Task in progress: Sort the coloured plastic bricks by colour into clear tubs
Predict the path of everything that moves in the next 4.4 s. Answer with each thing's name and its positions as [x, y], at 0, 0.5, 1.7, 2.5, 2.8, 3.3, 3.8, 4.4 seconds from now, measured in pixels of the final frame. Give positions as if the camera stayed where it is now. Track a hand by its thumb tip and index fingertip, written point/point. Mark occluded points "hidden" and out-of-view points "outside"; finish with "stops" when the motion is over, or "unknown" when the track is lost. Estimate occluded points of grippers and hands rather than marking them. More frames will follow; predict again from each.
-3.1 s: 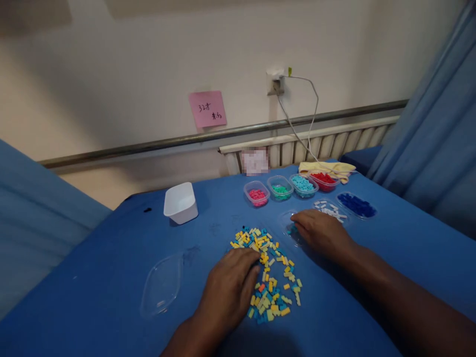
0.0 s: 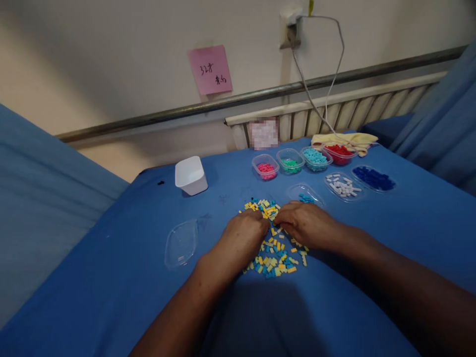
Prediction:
left hand: [261, 230]/[263, 236] [276, 217]/[274, 215] [259, 213]/[264, 206] [238, 201]/[241, 207] [234, 198]/[237, 209] [235, 197]/[236, 212] stops
right hand: [284, 225]/[276, 228] [275, 221]/[271, 214] [293, 202]/[287, 201] [279, 207]/[271, 206] [276, 211]/[268, 208] [282, 204]/[278, 207] [282, 202]/[275, 206] [269, 208]/[264, 212]

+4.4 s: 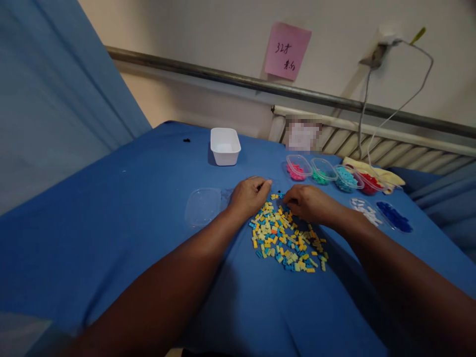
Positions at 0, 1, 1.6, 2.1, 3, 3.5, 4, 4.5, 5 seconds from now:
right hand: [293, 203]/[285, 205] [289, 206]/[281, 206] [288, 202]/[278, 201] [331, 204]/[326, 203] [286, 198]/[279, 194] [286, 197]/[280, 197] [285, 201]/[281, 201] [290, 198]/[285, 197] [282, 197]/[278, 197]

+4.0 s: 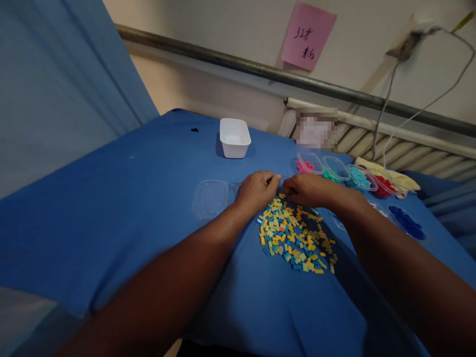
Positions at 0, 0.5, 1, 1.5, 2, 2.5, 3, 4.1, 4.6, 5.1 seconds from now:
left hand: [279, 176]/[270, 190] [279, 176]/[269, 190] [279, 176]/[270, 190] [278, 176]/[271, 189] [275, 191]/[279, 194] [273, 197]/[279, 197] [267, 189]/[267, 193] [275, 201]/[280, 205] stops
right hand: [292, 198]/[288, 197] [298, 194]/[293, 194] [290, 194]/[285, 193] [334, 197]/[326, 194] [341, 210]/[332, 211] [311, 220]/[299, 215] [314, 215]/[306, 216] [308, 224]/[307, 228] [305, 227]/[304, 227] [307, 224]/[304, 222]

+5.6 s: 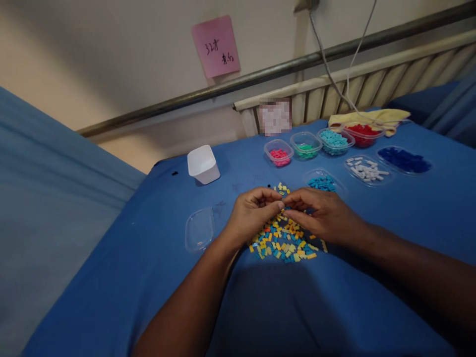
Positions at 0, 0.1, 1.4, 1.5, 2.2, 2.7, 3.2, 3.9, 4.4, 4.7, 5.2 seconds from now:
small teal brick: [283, 208] [287, 205] [309, 184] [312, 181] hidden hidden hidden hidden hidden hidden hidden
few small teal bricks: hidden hidden hidden hidden hidden [282, 218] [296, 198] [313, 178] [302, 197] [304, 201] [299, 207]
left hand: [286, 205]/[280, 201] [290, 206]/[283, 202] [285, 212]/[282, 196] [253, 202]/[257, 198] [247, 222]/[254, 220] [282, 218]/[274, 215] [270, 215]/[274, 214] [260, 203]/[263, 202] [272, 217]/[275, 218] [268, 220]/[273, 222] [272, 215]/[274, 217]
right hand: [287, 212]/[283, 209] [287, 209]/[283, 207] [297, 210]/[291, 213] [324, 189]/[312, 187] unknown

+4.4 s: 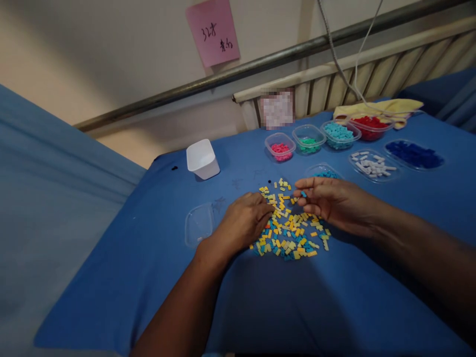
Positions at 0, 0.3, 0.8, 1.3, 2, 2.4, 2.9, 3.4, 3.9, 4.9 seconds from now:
few small teal bricks: [303, 194] [306, 199] [300, 205] [294, 212] hidden hidden hidden hidden hidden hidden
left hand: [273, 214]/[275, 215] [268, 217]/[273, 219] [273, 213]/[274, 214] [287, 219]/[300, 209] [247, 214]/[254, 215] [246, 205]/[250, 207] [251, 203]/[253, 206] [242, 207]/[244, 205] [249, 227]/[256, 227] [291, 208]/[287, 206]
right hand: [304, 196]/[298, 187] [297, 210]/[288, 197] [286, 214]/[287, 218] [290, 214]/[282, 206] [330, 177]/[311, 174] [324, 179]/[317, 183] [300, 215]/[289, 215] [286, 243]/[274, 223] [287, 240]/[280, 228] [290, 212]/[283, 212]

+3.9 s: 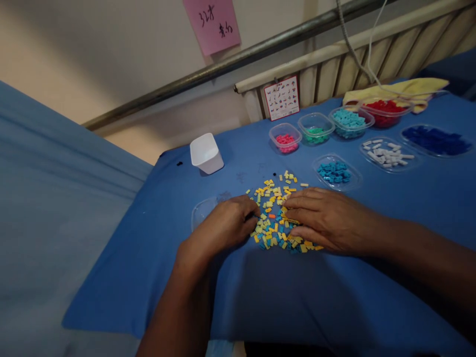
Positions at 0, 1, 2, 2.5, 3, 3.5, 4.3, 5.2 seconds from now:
left hand: [253, 219]/[260, 220] [295, 200]/[292, 198] [249, 211]/[258, 206] [263, 211]/[270, 212] [267, 212]/[272, 216] [271, 214]/[276, 216] [282, 219]/[280, 224] [292, 196]/[287, 194]
right hand: [292, 233]/[285, 220] [295, 205]/[288, 205] [303, 204]/[294, 205] [295, 221]/[285, 212] unknown

